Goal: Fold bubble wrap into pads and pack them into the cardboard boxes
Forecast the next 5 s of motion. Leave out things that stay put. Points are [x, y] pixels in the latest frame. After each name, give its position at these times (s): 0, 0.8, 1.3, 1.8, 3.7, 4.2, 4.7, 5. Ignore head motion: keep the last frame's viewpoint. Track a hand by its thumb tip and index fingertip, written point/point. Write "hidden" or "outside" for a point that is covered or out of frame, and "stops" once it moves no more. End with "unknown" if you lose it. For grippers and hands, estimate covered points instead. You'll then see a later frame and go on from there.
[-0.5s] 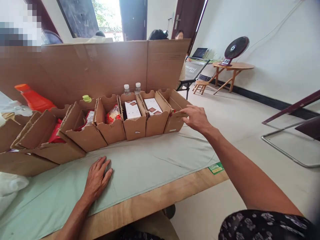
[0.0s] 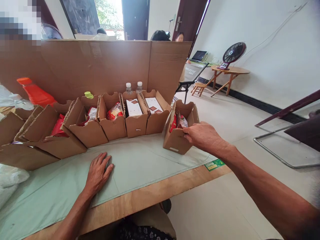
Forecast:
cardboard box with red snack packets: [181, 128] [145, 141] [143, 141] [145, 140] [119, 140] stops
long bubble wrap strip: hidden hidden hidden hidden hidden outside [2, 175] [65, 174]
left hand: [111, 165]/[111, 157] [117, 164]/[114, 150] [132, 161]/[129, 155] [131, 163]/[125, 157] outside outside outside [7, 197]/outside
right hand: [187, 135]/[186, 138] [180, 117]/[178, 111] [160, 124]/[157, 118] unknown

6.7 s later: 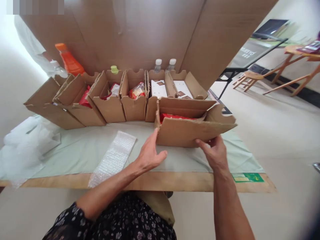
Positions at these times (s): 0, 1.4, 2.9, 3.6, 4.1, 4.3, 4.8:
cardboard box with red snack packets: [191, 124] [195, 121] [195, 121] [195, 121] [197, 122] [195, 121] [177, 121]
long bubble wrap strip: [113, 159] [124, 159] [129, 159] [133, 158] [134, 154] [132, 158] [131, 160]
left hand: [166, 151]/[159, 127] [120, 164]/[121, 155] [122, 178]/[127, 169] [135, 149]/[137, 138] [135, 149]/[139, 137] [135, 148]/[137, 137] [135, 162]/[137, 147]
right hand: [196, 137]/[204, 132] [135, 127]/[133, 128] [143, 190]/[133, 183] [208, 145]/[212, 127] [209, 140]/[203, 139] [207, 139]/[203, 138] [155, 169]/[146, 160]

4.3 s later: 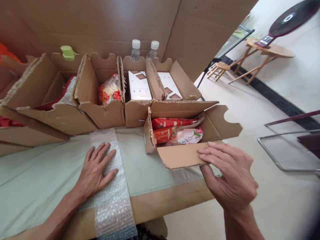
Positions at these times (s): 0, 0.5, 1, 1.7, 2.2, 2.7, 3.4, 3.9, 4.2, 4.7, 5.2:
cardboard box with red snack packets: [187, 131] [176, 135] stops
long bubble wrap strip: [110, 183] [118, 179] [109, 189] [102, 171] [92, 184] outside outside outside outside outside outside
wide bubble wrap sheet: hidden hidden hidden hidden hidden outside hidden hidden [11, 183] outside [82, 227]
left hand: [115, 166]/[116, 150] [114, 188]/[116, 166] outside/[92, 202] [73, 206]/[77, 182] outside/[50, 204] outside outside unknown
right hand: [202, 154]/[199, 157] [141, 200]/[128, 192] [121, 216]/[110, 215] [104, 199]/[113, 177] [73, 212]/[85, 190] outside outside unknown

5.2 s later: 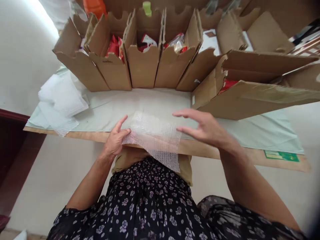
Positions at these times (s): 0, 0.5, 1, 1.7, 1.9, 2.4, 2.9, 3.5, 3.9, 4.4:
wide bubble wrap sheet: [154, 137] [159, 129] [157, 128] [158, 132] [163, 125] [162, 122] [164, 126] [165, 123] [163, 122] [165, 126]
left hand: [132, 130]/[128, 117] [127, 127]/[131, 122] [133, 124]/[128, 122] [137, 121]/[141, 115] [147, 107]/[153, 102] [152, 153]/[162, 143] [154, 149]/[159, 147] [153, 138]/[153, 125] [149, 133]/[152, 123] [152, 135]/[157, 130]
right hand: [175, 127]/[170, 116] [176, 144]/[181, 131] [170, 148]/[170, 141] [162, 152]/[159, 151] [157, 153]/[154, 147] [167, 155]/[164, 144] [186, 153]/[183, 155] [170, 138]/[170, 130] [169, 145]/[168, 138] [171, 138]/[167, 133]

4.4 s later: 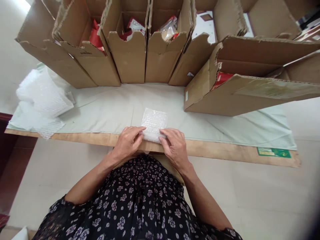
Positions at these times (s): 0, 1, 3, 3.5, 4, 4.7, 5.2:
cardboard box with red snack packets: [245, 80] [245, 80] [285, 66] [296, 55] [264, 81] [254, 102] [308, 85]
wide bubble wrap sheet: [154, 125] [153, 123] [248, 79] [247, 75] [224, 90] [198, 116] [296, 98]
left hand: [141, 134]/[147, 129] [142, 126]/[139, 117] [227, 97]/[246, 99] [223, 96]/[256, 88] [215, 113]/[214, 84] [189, 141]/[182, 106] [251, 158]/[278, 122]
right hand: [160, 137]/[157, 132] [157, 130]/[153, 125] [238, 81]/[240, 87] [285, 62]/[269, 64] [277, 106]/[277, 100] [289, 129]/[272, 114] outside

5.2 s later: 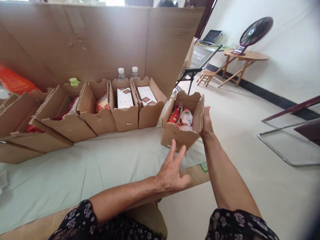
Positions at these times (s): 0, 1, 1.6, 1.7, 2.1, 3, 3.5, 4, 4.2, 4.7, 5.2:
cardboard box with red snack packets: [183, 121] [177, 100] [172, 99] stops
cardboard box with white and brown carton: [149, 103] [149, 103] [147, 101] [147, 102] [176, 155] [114, 132] [118, 127] stops
long bubble wrap strip: outside outside outside outside outside outside outside outside outside [83, 181] [84, 180]
left hand: [187, 181]/[185, 146] [145, 162]/[148, 152] [145, 161]/[147, 151] [142, 157]/[144, 145] [135, 155]/[128, 131] [95, 159]/[80, 142] [54, 189]/[56, 175] outside outside [71, 218]/[76, 215] [71, 217]/[73, 208]
right hand: [212, 106]/[190, 102] [172, 117]/[174, 111] [155, 112]/[151, 109] [156, 113]/[153, 112] [213, 190]/[213, 175] [131, 140]/[136, 130] [135, 159]/[139, 148] [135, 160]/[139, 151] [134, 160]/[137, 150] [100, 193]/[100, 169] [99, 195]/[101, 188]

